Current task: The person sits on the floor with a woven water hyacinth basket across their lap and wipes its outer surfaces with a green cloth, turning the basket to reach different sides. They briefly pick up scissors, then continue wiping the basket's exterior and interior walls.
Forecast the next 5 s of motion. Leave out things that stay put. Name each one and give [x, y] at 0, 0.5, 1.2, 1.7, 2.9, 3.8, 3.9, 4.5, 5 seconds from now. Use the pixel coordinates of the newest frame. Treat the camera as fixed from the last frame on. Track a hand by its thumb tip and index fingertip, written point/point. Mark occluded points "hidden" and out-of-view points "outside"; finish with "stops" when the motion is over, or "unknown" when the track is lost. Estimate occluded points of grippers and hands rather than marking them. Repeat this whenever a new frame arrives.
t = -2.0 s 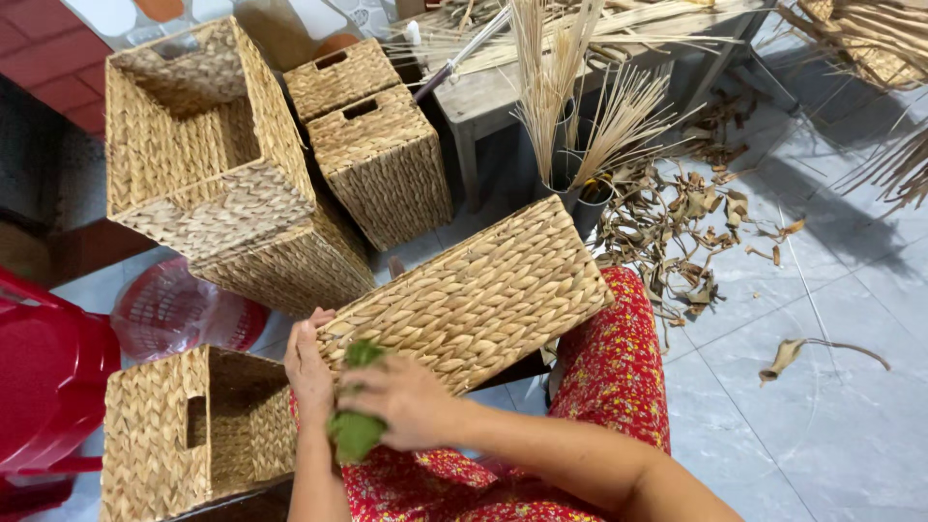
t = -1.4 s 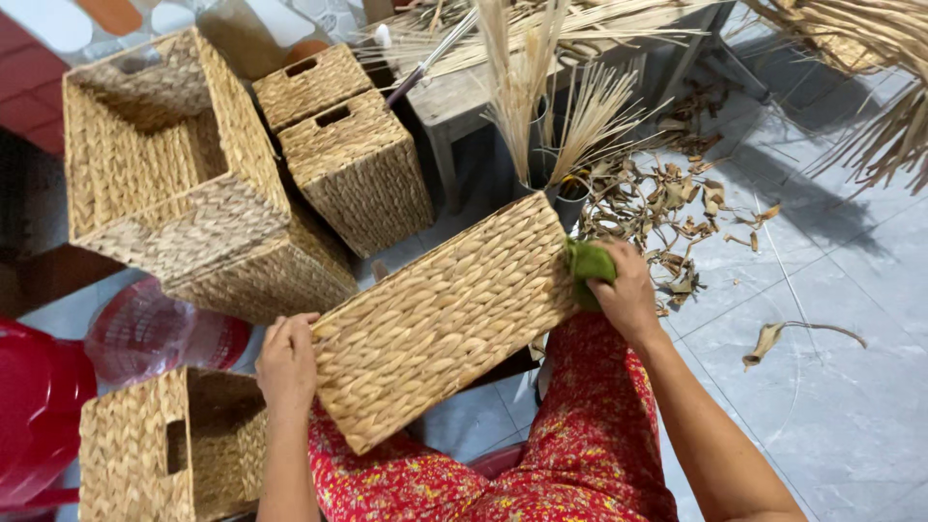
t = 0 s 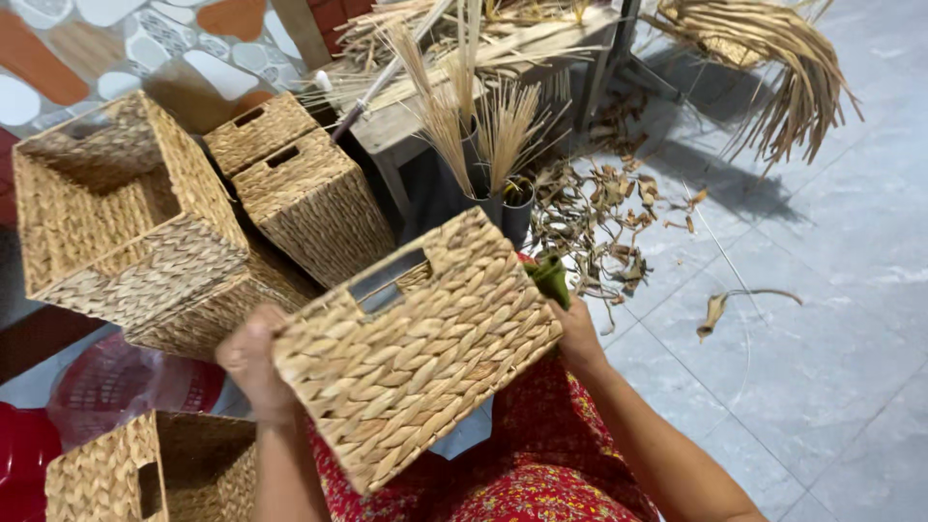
woven water hyacinth basket: [418, 348] [414, 355] [448, 349] [452, 327] [454, 329] [472, 317] [471, 319] [460, 318] [462, 332]
green cloth: [548, 280] [420, 348] [515, 278] [344, 443] [505, 328] [467, 327] [526, 275] [346, 418] [504, 267]
left hand: [261, 327]/[280, 337] [263, 350]/[296, 354] [315, 334]/[329, 357] [299, 327]/[317, 357] [316, 321]/[338, 331] [324, 310]/[352, 318] [329, 308]/[356, 316] [303, 317]/[340, 327] [320, 318]/[348, 331]
right hand: [543, 297]/[531, 289] [417, 392]/[405, 335] [524, 296]/[506, 256] [370, 443]/[312, 443] [514, 355]/[490, 321] [489, 347]/[455, 318] [546, 297]/[515, 256] [385, 437]/[328, 418] [523, 289]/[498, 252]

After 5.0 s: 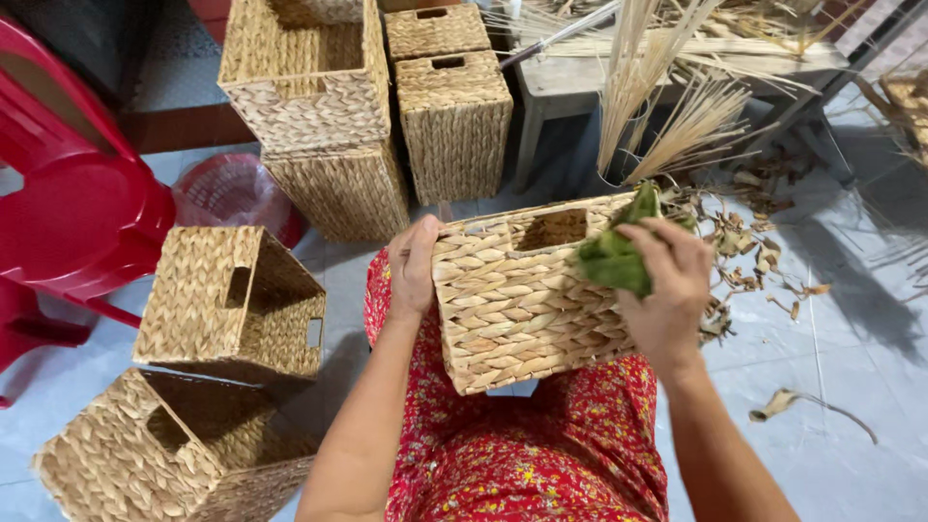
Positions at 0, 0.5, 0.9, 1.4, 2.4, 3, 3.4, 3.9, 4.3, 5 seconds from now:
green cloth: [618, 249] [431, 327] [655, 264] [423, 378] [436, 346] [487, 321] [496, 326] [496, 358] [515, 361] [678, 323]
left hand: [429, 221]/[443, 245] [420, 221]/[438, 246] [438, 220]/[450, 242] [422, 221]/[442, 245] [418, 220]/[440, 243] [422, 221]/[443, 243] [425, 226]/[441, 245] [425, 224]/[445, 244] [422, 223]/[440, 243] [623, 211]/[602, 207]
right hand: [623, 279]/[622, 232] [441, 363]/[417, 315] [656, 294]/[656, 243] [436, 408]/[405, 378] [441, 371]/[426, 341] [504, 355]/[485, 319] [513, 352]/[490, 316] [496, 396]/[489, 361] [510, 398]/[507, 353] [686, 317]/[684, 296]

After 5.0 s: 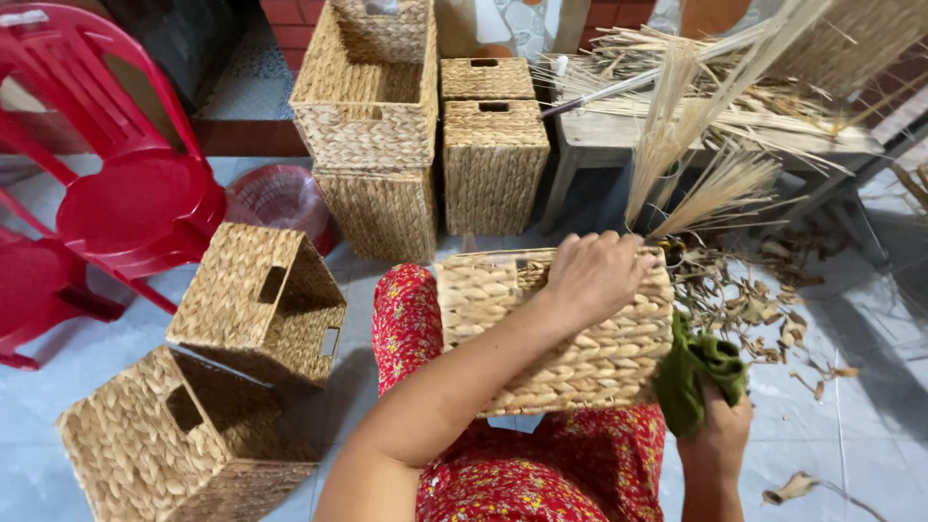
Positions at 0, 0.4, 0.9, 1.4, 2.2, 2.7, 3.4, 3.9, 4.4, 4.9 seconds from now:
woven water hyacinth basket: [555, 331] [508, 345] [569, 305] [533, 324] [532, 326] [532, 324] [527, 321] [537, 318] [529, 321] [523, 323]
green cloth: [696, 377] [673, 383] [758, 354] [700, 367] [483, 304] [560, 289] [622, 287] [418, 325] [593, 348] [436, 340]
left hand: [651, 258]/[630, 253] [588, 237]/[565, 249] [431, 215]/[437, 243] [417, 252]/[429, 266] [419, 257]/[430, 269] [423, 258]/[434, 269] [431, 259]/[438, 264] [424, 252]/[436, 257] [424, 261]/[432, 267] [410, 259]/[422, 267]
right hand: [704, 372]/[704, 351] [672, 370]/[665, 353] [726, 326]/[723, 316] [703, 348]/[699, 344] [494, 338]/[479, 297] [554, 317]/[562, 285] [619, 307]/[625, 281] [432, 364]/[417, 332] [597, 381]/[583, 344] [442, 366]/[428, 342]

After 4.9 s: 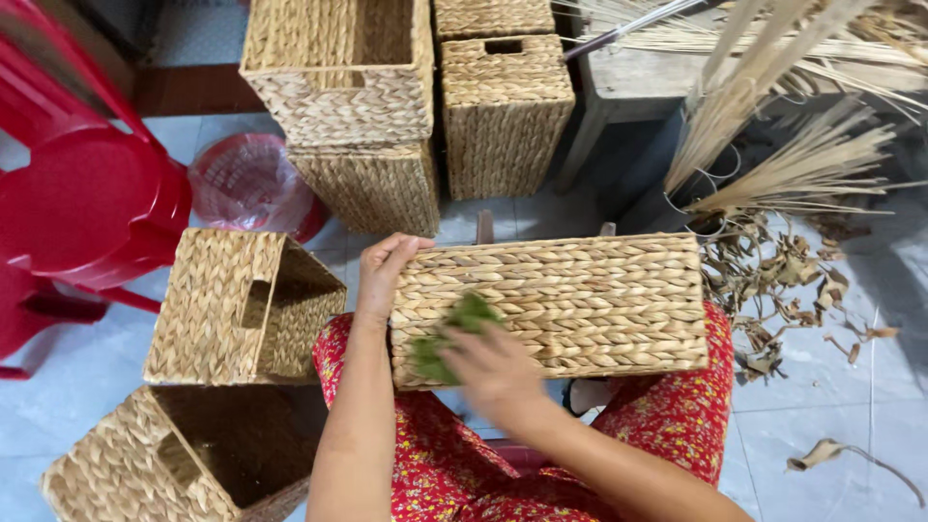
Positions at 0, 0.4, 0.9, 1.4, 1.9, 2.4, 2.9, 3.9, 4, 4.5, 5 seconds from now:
woven water hyacinth basket: [548, 309] [539, 315] [536, 314] [525, 317] [516, 314] [534, 311] [542, 310] stops
green cloth: [452, 341] [514, 334] [548, 296] [521, 282] [552, 259] [520, 272] [558, 268] [583, 316] [514, 322] [505, 361] [559, 317]
right hand: [461, 369]/[443, 346] [521, 365]/[509, 333] [544, 328]/[541, 291] [536, 306]/[521, 268] [542, 280]/[551, 252] [524, 310]/[518, 269] [553, 300]/[554, 263] [582, 356]/[582, 324] [516, 358]/[506, 337] [522, 392]/[498, 375] [548, 348]/[557, 314]

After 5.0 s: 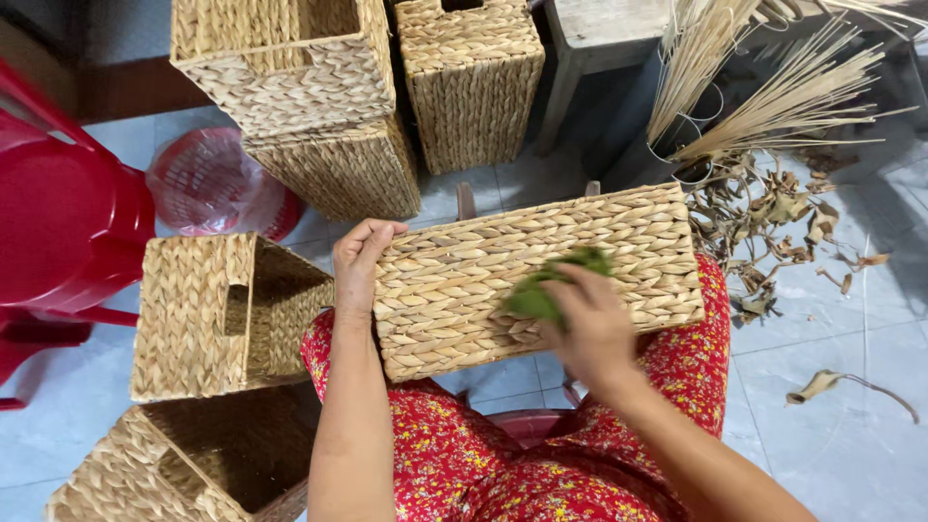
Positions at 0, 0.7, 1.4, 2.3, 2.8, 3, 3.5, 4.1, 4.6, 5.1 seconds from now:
green cloth: [551, 287] [631, 240] [450, 262] [431, 338] [637, 291] [491, 314] [562, 290] [419, 272] [656, 251] [652, 252]
left hand: [389, 227]/[401, 231] [389, 229]/[400, 234] [381, 225]/[394, 229] [381, 225]/[396, 229] [392, 221]/[405, 228] [387, 223]/[400, 228] [385, 224]/[399, 228] [372, 215]/[397, 224] [378, 258]/[375, 222] [388, 332]/[381, 310]
right hand: [543, 319]/[548, 284] [641, 265]/[639, 223] [468, 303]/[438, 257] [458, 379]/[415, 345] [638, 324]/[632, 272] [500, 352]/[473, 313] [582, 295]/[559, 268] [430, 328]/[395, 277] [669, 267]/[661, 220] [656, 270]/[661, 229]

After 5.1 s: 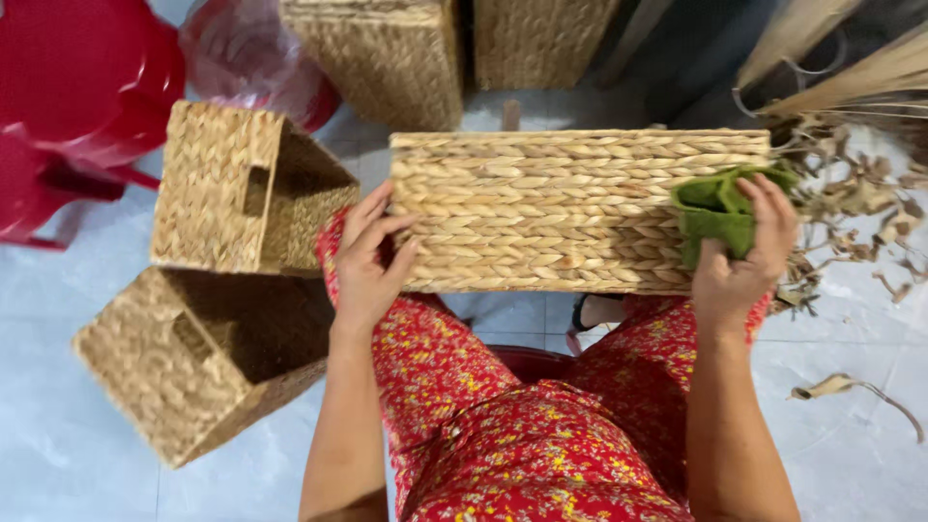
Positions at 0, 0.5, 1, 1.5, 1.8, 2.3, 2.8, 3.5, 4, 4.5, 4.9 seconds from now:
woven water hyacinth basket: [577, 212] [544, 215] [530, 223] [488, 259] [466, 283] hidden hidden [495, 267] [557, 210] [575, 191] [575, 191]
green cloth: [722, 212] [605, 212] [616, 221] stops
yellow-handled scissors: hidden hidden hidden hidden hidden hidden [795, 141] [827, 210] [893, 308] [518, 280] [511, 268]
left hand: [413, 245]/[409, 220] [390, 239]/[388, 232] [379, 248]/[376, 238] [340, 276]/[330, 266] [316, 282]/[305, 272] unknown
right hand: [717, 234]/[739, 188] [586, 261]/[602, 198] [602, 276]/[631, 213] [833, 236]/[833, 224] [781, 159]/[776, 154] [804, 119]/[781, 131] [831, 128]/[809, 119] [886, 223]/[843, 216] [861, 347]/[850, 293] [539, 313]/[534, 257] [523, 294]/[507, 240]

